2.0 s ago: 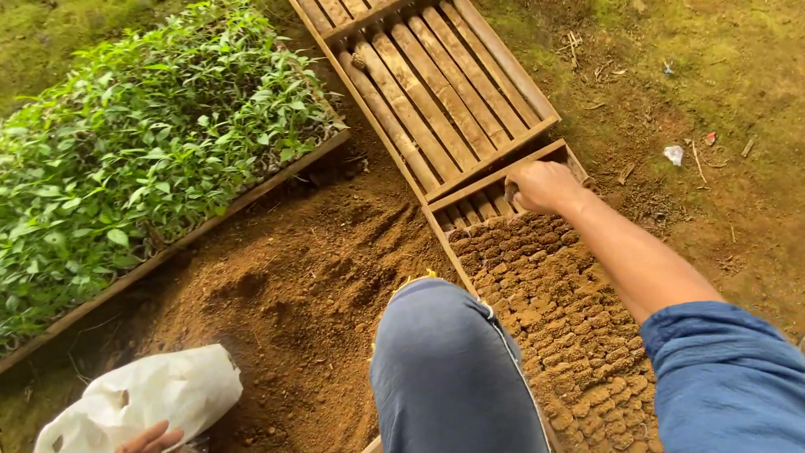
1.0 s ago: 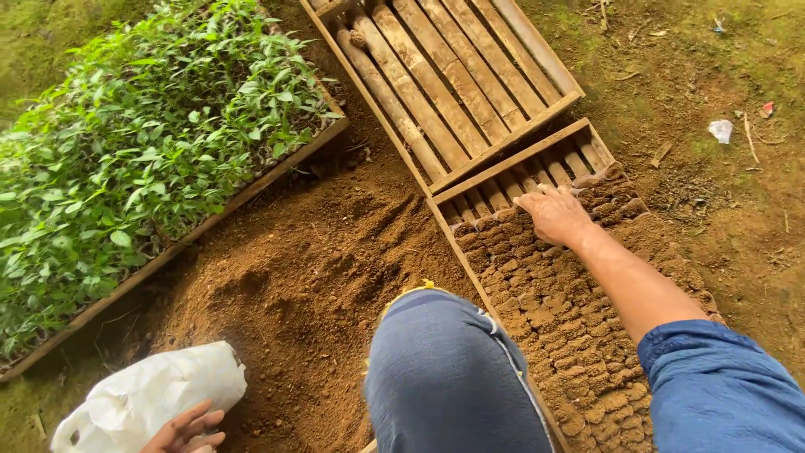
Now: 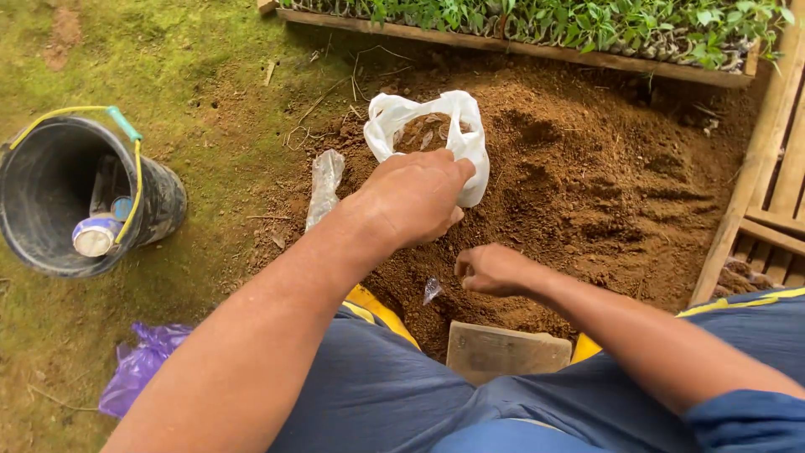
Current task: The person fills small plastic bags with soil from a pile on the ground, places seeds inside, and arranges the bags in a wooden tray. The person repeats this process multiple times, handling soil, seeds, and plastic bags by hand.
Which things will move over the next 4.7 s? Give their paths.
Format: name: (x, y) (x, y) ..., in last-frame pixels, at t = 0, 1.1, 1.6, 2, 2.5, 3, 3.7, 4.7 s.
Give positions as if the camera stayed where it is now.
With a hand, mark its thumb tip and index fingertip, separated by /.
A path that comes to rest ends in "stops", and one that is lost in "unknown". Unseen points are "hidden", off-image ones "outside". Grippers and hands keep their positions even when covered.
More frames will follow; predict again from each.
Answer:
small clear plastic soil bag: (431, 291) (558, 147) (553, 133) (553, 135) (556, 132) (566, 136) (561, 172) (555, 134)
left hand: (460, 212)/(461, 184) (600, 154)/(577, 151) (614, 131)/(611, 147) (619, 130)/(613, 149) (614, 136)/(609, 151) (614, 146)/(620, 77) (609, 169)/(605, 161) (618, 132)/(621, 130)
right hand: (464, 288)/(460, 271) (637, 149)/(631, 156) (711, 119)/(672, 97) (694, 113)/(675, 96) (683, 108)/(677, 112) (671, 119)/(668, 124) (641, 138)/(639, 143) (645, 112)/(610, 132)

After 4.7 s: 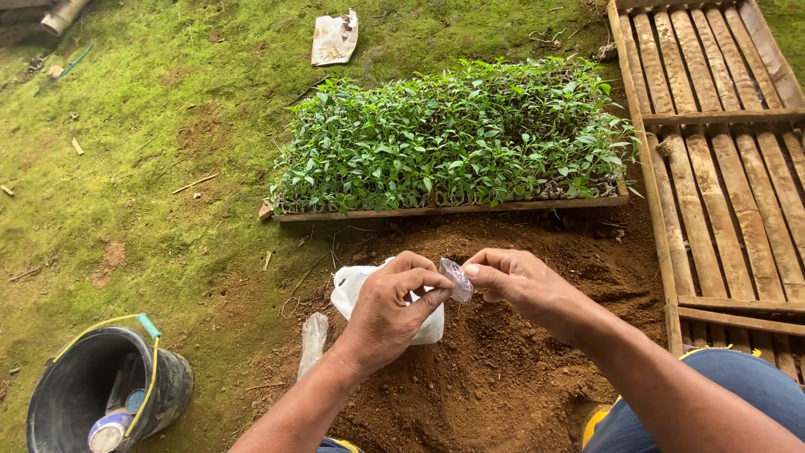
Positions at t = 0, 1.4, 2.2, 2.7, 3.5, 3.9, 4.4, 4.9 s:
small clear plastic soil bag: (457, 279) (453, 281) (452, 295) (449, 288) (437, 284) (431, 289) (444, 287) (450, 300)
left hand: (451, 287)/(453, 285) (420, 295)/(433, 286) (434, 323)/(454, 289) (433, 318)/(449, 281) (425, 312)/(441, 279) (420, 322)/(437, 284) (434, 328)/(447, 290) (441, 335)/(457, 301)
right hand: (464, 271)/(459, 283) (467, 281)/(465, 291) (464, 285)/(465, 296) (462, 278)/(464, 288) (488, 302)/(490, 288) (486, 331)/(495, 300) (468, 400)/(473, 384) (491, 298)/(470, 307)

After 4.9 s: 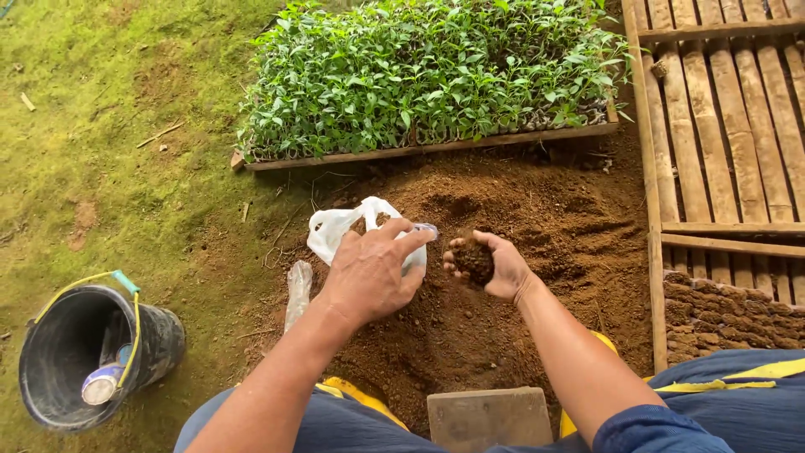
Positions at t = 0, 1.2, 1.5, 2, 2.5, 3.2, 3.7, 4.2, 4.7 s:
small clear plastic soil bag: (425, 232) (445, 261) (445, 262) (446, 260) (444, 260) (421, 235) (421, 222) (413, 227) (411, 229)
left hand: (416, 267)/(433, 233) (445, 300)/(445, 280) (444, 300)/(446, 276) (441, 301)/(446, 275) (442, 298)/(438, 281) (399, 250)/(419, 216) (428, 260)/(410, 217) (439, 246)/(438, 220) (440, 250)/(432, 231)
right hand: (472, 232)/(451, 243) (454, 177)/(459, 213) (447, 187)/(457, 223) (443, 195)/(461, 231) (439, 206)/(433, 230) (412, 249)/(403, 239) (401, 239)/(405, 228) (405, 249)/(383, 213) (447, 226)/(400, 230)

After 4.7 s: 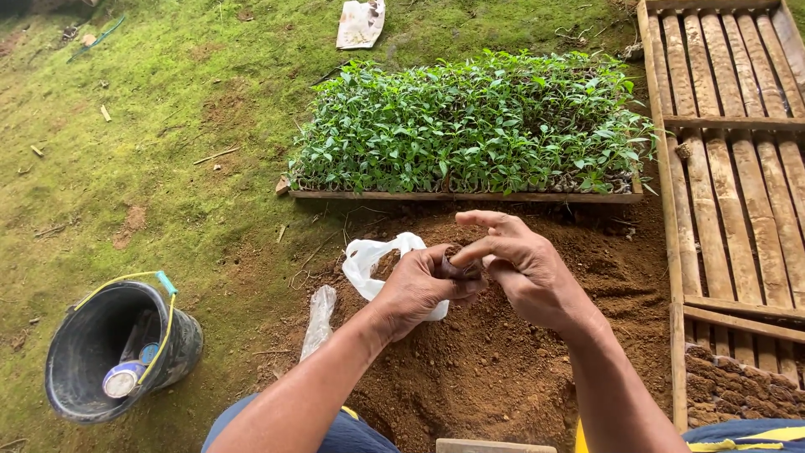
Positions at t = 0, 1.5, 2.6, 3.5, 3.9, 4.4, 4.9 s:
small clear plastic soil bag: (459, 264) (466, 267) (494, 298) (465, 271) (463, 264) (462, 265) (467, 278)
left hand: (481, 288)/(475, 269) (483, 288)/(484, 258) (513, 324)/(512, 311) (482, 291)/(486, 269) (480, 284)/(482, 259) (484, 292)/(476, 245) (481, 309)/(470, 247)
right hand: (494, 265)/(453, 262) (465, 302)/(462, 316) (508, 220)/(478, 246) (489, 251)/(462, 261) (493, 253)/(455, 257) (478, 262)/(468, 225) (480, 296)/(472, 261)

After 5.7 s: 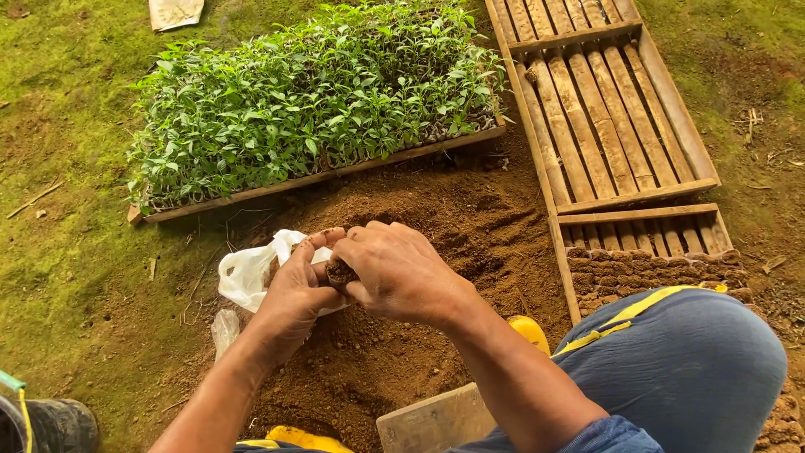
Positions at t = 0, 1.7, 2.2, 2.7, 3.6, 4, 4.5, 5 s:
small clear plastic soil bag: (341, 273) (596, 239) (574, 245) hidden hidden hidden hidden hidden
small clear plastic bag: hidden hidden hidden hidden hidden hidden (303, 340) (315, 285)
right hand: (347, 287)/(342, 261) (601, 240)/(600, 232) (583, 244)/(569, 236) (579, 252)/(569, 247) (386, 264)/(360, 232) (471, 312)/(449, 282) (486, 337)/(471, 308) (355, 298)/(347, 267)

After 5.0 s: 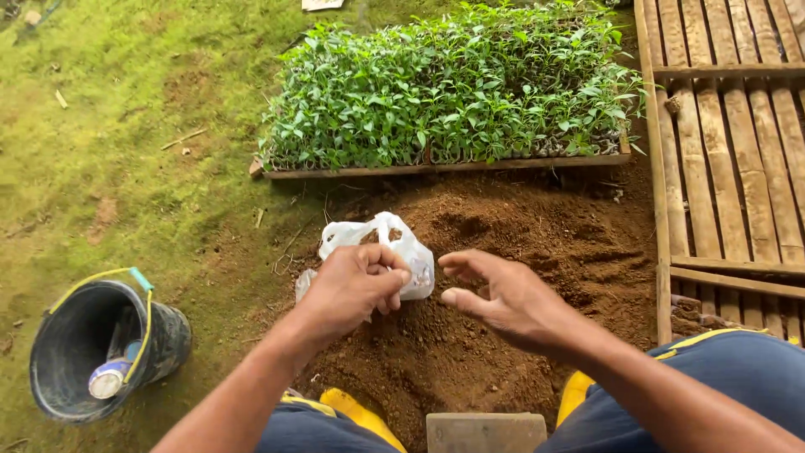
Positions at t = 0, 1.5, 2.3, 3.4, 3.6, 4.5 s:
small clear plastic bag: (409, 273) (439, 243) (441, 246) (457, 246) (459, 236) (453, 242)
left hand: (403, 279)/(409, 277) (419, 232)/(421, 244) (441, 262)/(442, 256) (439, 263)/(441, 265) (447, 257)/(446, 274) (447, 244)/(449, 250)
right hand: (446, 296)/(440, 263) (454, 250)/(448, 270) (455, 248)/(453, 271) (466, 237)/(457, 243) (470, 231)/(464, 235) (459, 247)/(453, 247)

